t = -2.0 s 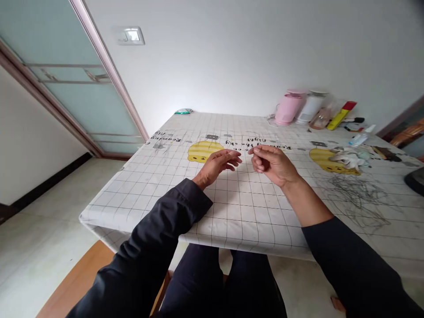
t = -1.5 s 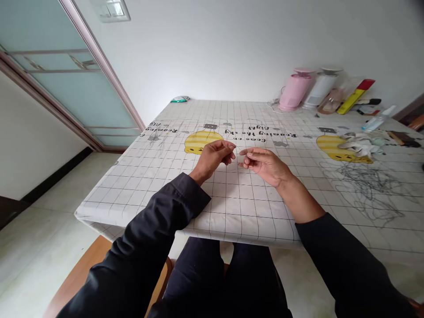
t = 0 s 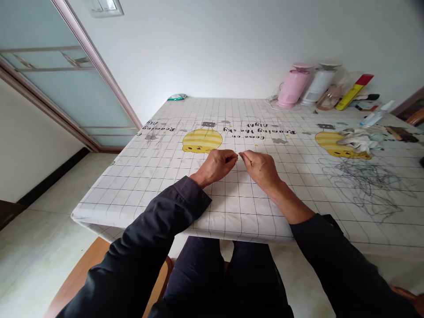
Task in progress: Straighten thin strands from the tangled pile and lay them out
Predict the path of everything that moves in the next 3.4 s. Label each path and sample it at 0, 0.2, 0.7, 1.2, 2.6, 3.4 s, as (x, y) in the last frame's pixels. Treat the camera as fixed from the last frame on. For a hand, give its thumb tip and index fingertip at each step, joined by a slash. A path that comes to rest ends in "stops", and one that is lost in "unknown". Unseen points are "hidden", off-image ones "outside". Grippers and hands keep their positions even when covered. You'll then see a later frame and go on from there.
left hand: (237, 158)/(234, 167) (238, 146)/(239, 151) (244, 152)/(242, 158) (230, 140)/(231, 146) (223, 147)/(223, 152) (227, 144)/(226, 151)
right hand: (239, 152)/(253, 164) (244, 149)/(252, 161) (241, 150)/(251, 164) (249, 149)/(248, 156) (237, 163)/(240, 170) (234, 162)/(242, 171)

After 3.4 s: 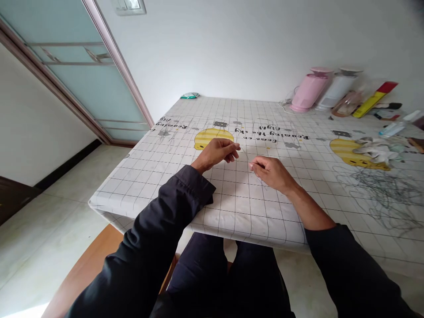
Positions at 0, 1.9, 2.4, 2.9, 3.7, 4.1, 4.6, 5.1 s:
thin grey strand: (245, 157) (182, 144) (186, 151) hidden hidden hidden hidden hidden
thin grey strand: hidden hidden hidden hidden hidden hidden (376, 155) (399, 161)
right hand: (247, 164)/(254, 173) (180, 138)/(184, 138) (186, 142)/(187, 141) (222, 147)/(221, 152) (414, 185)/(401, 184) (353, 171)/(345, 169) (383, 157)/(380, 157) (411, 146)/outside

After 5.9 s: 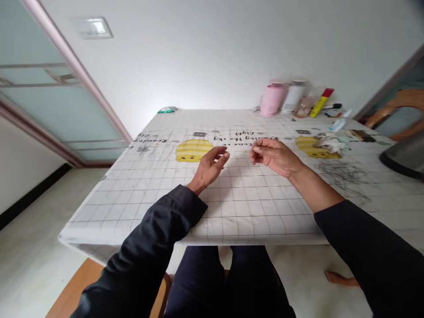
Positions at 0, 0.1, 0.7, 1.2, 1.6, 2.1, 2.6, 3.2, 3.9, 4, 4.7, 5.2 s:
thin grey strand: (250, 154) (238, 157) (228, 156) (229, 158) (231, 161) (230, 161) (230, 160) (231, 160) (226, 161) (225, 161) (223, 166) (221, 161)
left hand: (229, 154)/(228, 150) (228, 155)/(227, 147) (223, 155)/(228, 154) (227, 156)/(229, 150) (227, 154)/(229, 160) (231, 154)/(229, 163) (232, 156)/(227, 165) (231, 156)/(228, 169) (224, 151)/(224, 156) (222, 150)/(222, 155) (217, 156)/(216, 161) (213, 152)/(212, 158)
right hand: (253, 149)/(255, 151) (240, 154)/(242, 157) (236, 150)/(232, 159) (230, 159)/(231, 163) (235, 160)/(233, 165) (234, 159)/(243, 169) (233, 160)/(241, 170) (235, 160)/(244, 171) (236, 156)/(237, 163) (240, 152)/(240, 161) (232, 165)/(231, 175) (230, 170)/(226, 174)

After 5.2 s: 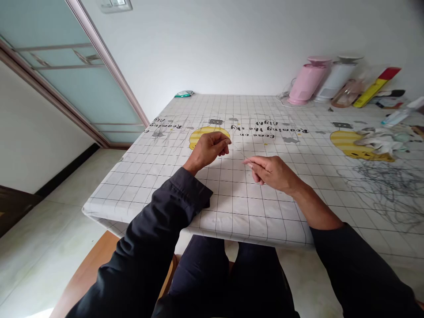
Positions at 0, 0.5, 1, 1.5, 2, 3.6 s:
thin grey strand: (238, 153) (240, 152) (243, 159) (257, 153) (262, 151) (198, 137)
left hand: (230, 141)/(229, 148) (233, 143)/(231, 149) (244, 152)/(240, 158) (226, 136)/(226, 146) (260, 194)/(241, 192) (260, 205)/(258, 203)
right hand: (247, 164)/(242, 168) (256, 154)/(249, 164) (243, 162)/(250, 171) (259, 150)/(265, 157) (262, 148)/(268, 153) (200, 135)/(200, 132)

